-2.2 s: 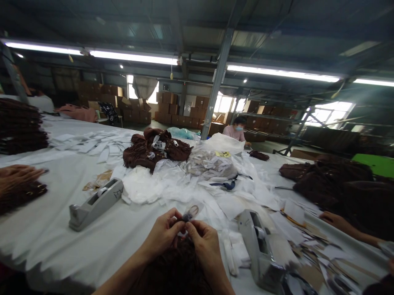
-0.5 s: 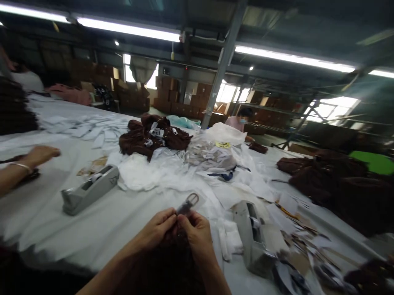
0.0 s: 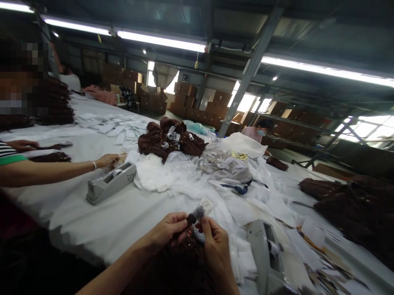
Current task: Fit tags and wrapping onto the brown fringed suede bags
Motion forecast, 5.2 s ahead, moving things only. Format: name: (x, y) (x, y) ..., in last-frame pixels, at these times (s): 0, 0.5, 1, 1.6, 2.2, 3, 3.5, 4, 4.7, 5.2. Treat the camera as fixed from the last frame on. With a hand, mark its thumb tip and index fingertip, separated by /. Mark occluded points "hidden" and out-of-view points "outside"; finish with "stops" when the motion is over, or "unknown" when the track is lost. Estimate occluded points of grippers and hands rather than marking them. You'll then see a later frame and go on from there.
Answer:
brown fringed suede bag: (179, 270) (175, 270) (172, 269) (169, 275) (168, 274) (162, 268) (158, 266) (158, 268) (177, 260) (191, 259)
buckle strap in translucent gray sleeve: (197, 215) (194, 213) (186, 204) (189, 206) (181, 224) (177, 217) (177, 211) (172, 215) (184, 223) (194, 229)
left hand: (190, 219)/(189, 230) (186, 220)/(184, 230) (182, 213)/(181, 210) (183, 207)/(182, 211) (177, 217)/(180, 219) (171, 225)/(173, 219) (168, 217)/(168, 223) (164, 228)/(165, 217) (168, 229)/(173, 229) (169, 234)/(173, 232)
right hand: (203, 217)/(197, 229) (193, 222)/(188, 228) (186, 220)/(181, 229) (176, 227)/(172, 234) (187, 216)/(186, 221) (178, 211)/(179, 219) (170, 215)/(173, 224) (165, 223)/(166, 231) (200, 201)/(198, 202) (223, 210)/(220, 214)

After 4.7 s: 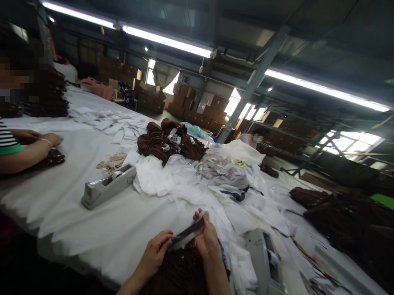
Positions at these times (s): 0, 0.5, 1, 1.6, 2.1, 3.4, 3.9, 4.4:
brown fringed suede bag: (182, 274) (197, 273) (208, 275) (192, 288) (181, 257) (180, 290) (187, 286) (189, 289)
buckle strap in translucent gray sleeve: (188, 233) (199, 240) (205, 250) (211, 233) (201, 228) (182, 224) (184, 228) (183, 224)
left hand: (171, 239)/(175, 239) (173, 245)/(175, 242) (187, 234)/(186, 216) (215, 236)/(208, 244) (189, 232)/(185, 236) (181, 213)/(175, 224) (184, 223)/(180, 224) (187, 226)/(184, 227)
right hand: (205, 211)/(201, 211) (230, 222)/(225, 225) (232, 236)/(224, 243) (223, 247)/(216, 230) (207, 233)/(204, 229) (180, 228)/(180, 228) unknown

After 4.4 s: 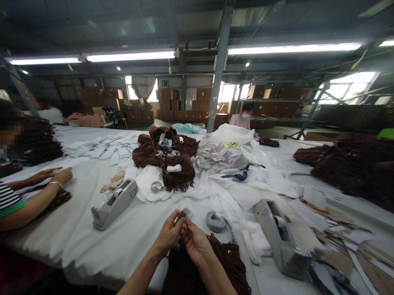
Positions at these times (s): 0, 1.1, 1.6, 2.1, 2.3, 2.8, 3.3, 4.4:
brown fringed suede bag: (200, 269) (203, 278) (209, 266) (187, 247) (209, 256) (205, 280) (204, 286) (215, 291)
buckle strap in translucent gray sleeve: (184, 216) (186, 219) (184, 218) (191, 215) (193, 217) (193, 216) (191, 224) (197, 230)
right hand: (185, 218)/(187, 220) (188, 226)/(184, 228) (189, 226)/(186, 233) (190, 221)/(187, 227) (191, 220)/(186, 229) (194, 221)/(191, 230) (194, 224)/(197, 210) (195, 231)/(195, 222)

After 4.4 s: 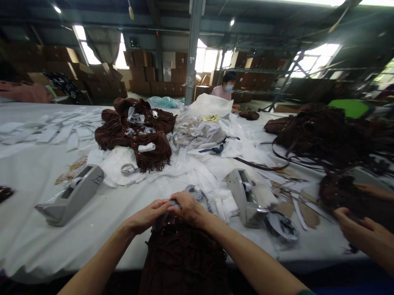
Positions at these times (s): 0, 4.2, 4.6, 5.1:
brown fringed suede bag: (186, 258) (170, 270) stops
buckle strap in translucent gray sleeve: (169, 207) (163, 202) (165, 200) (168, 200)
small brown cardboard strip: hidden hidden (173, 209) (166, 197)
left hand: (172, 204)/(176, 212) (162, 199)/(168, 205) (163, 200)/(167, 204) (166, 202)/(165, 207)

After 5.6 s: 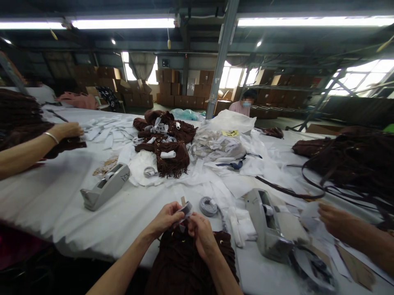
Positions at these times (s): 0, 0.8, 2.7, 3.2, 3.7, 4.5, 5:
right hand: (189, 213)/(187, 216) (188, 203)/(188, 211) unknown

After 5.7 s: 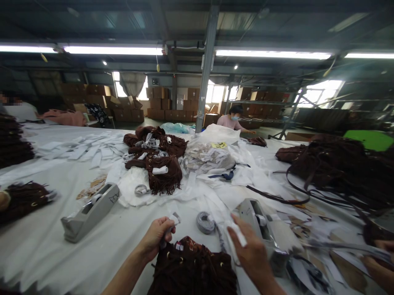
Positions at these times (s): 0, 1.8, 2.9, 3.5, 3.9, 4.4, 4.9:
left hand: (175, 220)/(173, 225) (172, 221)/(170, 226) (170, 225)/(172, 226) (172, 225)/(175, 224) (172, 223)/(174, 222) (174, 222)/(177, 220) (177, 227)/(182, 226)
right hand: (232, 229)/(231, 215) (269, 252)/(272, 257) (273, 281)/(271, 282) (177, 224)/(186, 218) (177, 221)/(185, 214) (181, 219)/(185, 215) (178, 223)/(186, 218)

